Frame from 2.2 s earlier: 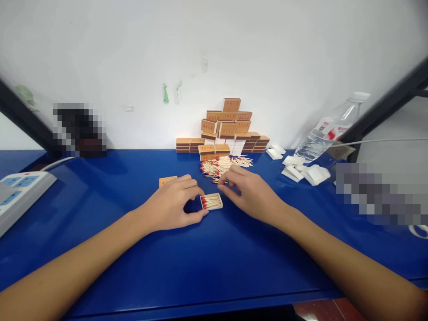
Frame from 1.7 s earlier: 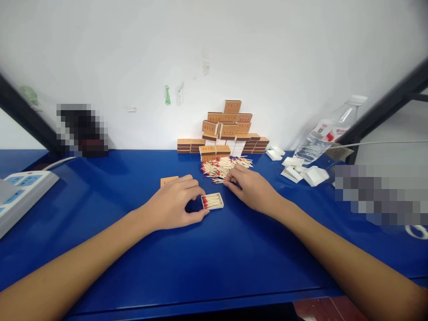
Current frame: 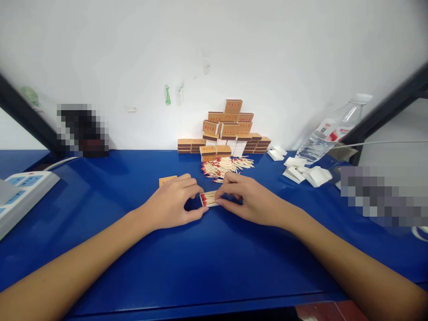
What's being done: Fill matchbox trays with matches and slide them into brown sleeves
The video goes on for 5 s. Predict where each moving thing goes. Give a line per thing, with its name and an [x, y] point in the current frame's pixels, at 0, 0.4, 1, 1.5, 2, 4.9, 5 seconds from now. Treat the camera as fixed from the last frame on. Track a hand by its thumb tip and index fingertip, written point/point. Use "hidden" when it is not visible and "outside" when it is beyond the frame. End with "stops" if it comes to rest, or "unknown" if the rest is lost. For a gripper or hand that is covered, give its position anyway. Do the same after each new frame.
red-tipped match: hidden hidden [227, 181] [225, 181] [213, 196] hidden hidden
right hand: [219, 199]/[217, 202] [230, 179]/[230, 181] [231, 180]/[232, 182] [229, 180]/[231, 183] [220, 197]/[224, 200] unknown

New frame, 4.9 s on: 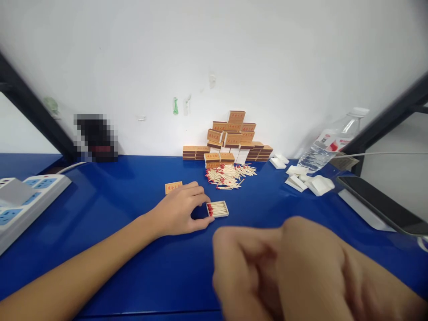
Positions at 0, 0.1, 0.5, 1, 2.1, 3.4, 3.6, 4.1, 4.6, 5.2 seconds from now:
white matchbox tray: [217, 210] [217, 211] [216, 208] [210, 207] [219, 194] hidden hidden hidden hidden hidden
brown matchbox sleeve: [173, 187] [173, 187] [173, 187] [175, 189] [201, 193] [212, 181] [212, 180] [192, 152] [202, 145] [204, 145]
left hand: [213, 218]/[210, 209] [213, 218]/[209, 211] [212, 217]/[207, 200] [174, 196]/[170, 187] [198, 201]/[201, 189] [209, 191]/[205, 176] [210, 192]/[206, 176] [190, 158]/[190, 151] [199, 150]/[198, 147] [197, 173]/[196, 174]

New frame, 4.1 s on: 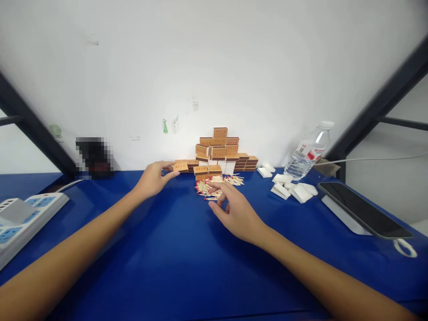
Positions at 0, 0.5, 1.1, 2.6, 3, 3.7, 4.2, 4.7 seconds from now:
brown matchbox sleeve: [181, 167] [191, 159] stops
brown matchbox sleeve: hidden hidden hidden [197, 212] [198, 208] [190, 201] [177, 198] [173, 202]
left hand: [179, 172]/[180, 166] [189, 163]/[189, 161] [185, 186]/[185, 187] [199, 222]/[196, 212] [198, 215]/[197, 208] [187, 207]/[185, 200] [175, 202]/[171, 198] [175, 206]/[169, 198]
right hand: [212, 204]/[206, 188] [218, 199]/[212, 198] [247, 166]/[245, 169] [232, 185]/[238, 192] [256, 173]/[259, 177] [274, 190]/[281, 187] [271, 186]/[279, 185] [264, 187]/[269, 188]

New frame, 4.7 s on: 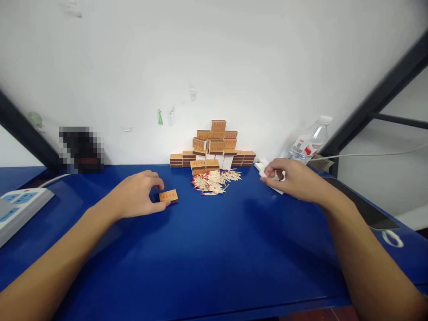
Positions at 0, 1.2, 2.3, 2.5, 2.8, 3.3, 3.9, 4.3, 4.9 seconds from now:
white matchbox tray: [272, 183] [204, 210] [207, 215] [207, 215] [207, 215] [207, 216] stops
small bunch of red-tipped matches: hidden [215, 190] [205, 210] [206, 212] stops
left hand: [170, 201]/[164, 192] [200, 219]/[197, 210] [203, 222]/[200, 212] [204, 223]/[201, 213] [204, 223]/[200, 213] [205, 224]/[200, 214] [206, 224]/[201, 216] stops
right hand: [262, 181]/[266, 182] [221, 190]/[222, 191] [208, 211]/[208, 213] [207, 211]/[208, 214] [209, 213]/[209, 215] [212, 214]/[211, 215] [211, 213]/[213, 215] [212, 215]/[215, 217] [212, 210]/[216, 213]

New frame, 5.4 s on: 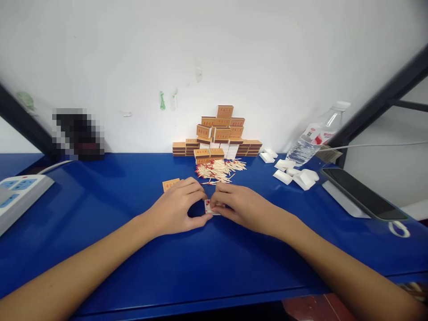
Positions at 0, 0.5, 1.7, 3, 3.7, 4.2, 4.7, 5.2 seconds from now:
white matchbox tray: [212, 207] [214, 206] [211, 197] [211, 202] [209, 197] [209, 199] [211, 203] [212, 203]
red-tipped match: hidden hidden hidden hidden [225, 182] [215, 190] [213, 200] [212, 202]
left hand: [212, 213]/[208, 206] [212, 214]/[208, 206] [209, 209]/[206, 198] [207, 211]/[205, 202] [206, 207]/[204, 199] [205, 207]/[202, 199] [208, 210]/[205, 202] [209, 211]/[206, 202]
right hand: [214, 208]/[214, 210] [218, 205]/[218, 205] [236, 183]/[236, 185] [220, 185]/[219, 187] [228, 182]/[229, 183] [225, 190]/[226, 194] [220, 197]/[222, 200] [217, 200]/[218, 202]

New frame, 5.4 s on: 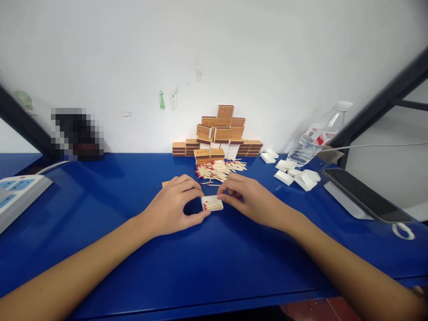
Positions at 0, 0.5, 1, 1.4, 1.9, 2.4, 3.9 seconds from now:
white matchbox tray: [212, 203] [213, 206] [213, 204] [206, 195] [212, 205] [206, 197] [204, 197]
red-tipped match: hidden [224, 188] [216, 197] hidden hidden hidden hidden
left hand: [209, 213]/[207, 203] [208, 212]/[205, 201] [210, 214]/[206, 204] [205, 204]/[201, 197] [209, 214]/[206, 204] [204, 205]/[201, 197] [202, 206]/[199, 197]
right hand: [221, 195]/[220, 198] [229, 187]/[229, 189] [218, 193]/[218, 195] [221, 186]/[222, 188] [219, 184]/[215, 182] [214, 176]/[211, 179] [220, 187]/[217, 190]

